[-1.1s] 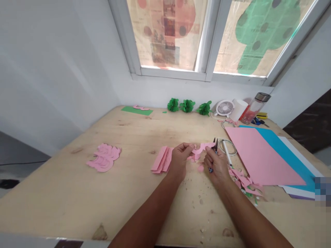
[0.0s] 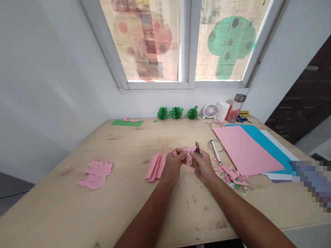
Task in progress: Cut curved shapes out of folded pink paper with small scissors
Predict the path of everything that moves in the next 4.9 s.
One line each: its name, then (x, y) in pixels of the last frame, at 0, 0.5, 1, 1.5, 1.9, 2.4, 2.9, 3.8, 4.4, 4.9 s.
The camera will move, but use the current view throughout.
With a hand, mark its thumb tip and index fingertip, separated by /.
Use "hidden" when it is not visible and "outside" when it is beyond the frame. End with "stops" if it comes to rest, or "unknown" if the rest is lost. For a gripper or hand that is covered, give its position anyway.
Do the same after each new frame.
curvy pink paper cutout: (189, 154) (187, 156) (184, 155) (184, 152) stops
small scissors: (198, 153) (197, 153) (194, 156) (194, 155) (192, 159) (190, 161) stops
right hand: (190, 153)/(193, 156) (190, 152)/(191, 154) (187, 155)/(189, 158) (186, 156)/(189, 158) (191, 151)/(186, 158) (188, 153)/(187, 164) stops

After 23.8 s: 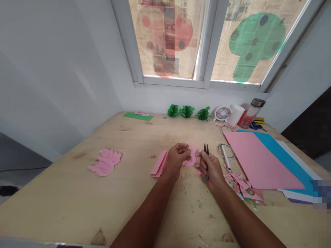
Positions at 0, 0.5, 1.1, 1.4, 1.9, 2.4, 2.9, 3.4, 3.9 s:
curvy pink paper cutout: (192, 156) (193, 155) (191, 156) (189, 156) (193, 157) (190, 158) (190, 158) (192, 151) (193, 148)
small scissors: (206, 155) (204, 156) (204, 156) (205, 155) (209, 154) (207, 154) (210, 153) (199, 161) (195, 166)
left hand: (193, 152)/(188, 148) (192, 151)/(188, 147) (187, 144)/(188, 150) (184, 145)/(183, 142) (189, 151)/(187, 150) (187, 154)/(188, 154) (185, 158)/(183, 160) (190, 150)/(189, 152) (191, 151)/(189, 154)
right hand: (201, 152)/(199, 157) (195, 156)/(197, 158) (196, 157)/(198, 160) (196, 156)/(198, 159) (200, 152)/(202, 156) (197, 156)/(201, 159) (204, 150)/(204, 155) (199, 154)/(193, 161) (195, 156)/(191, 167)

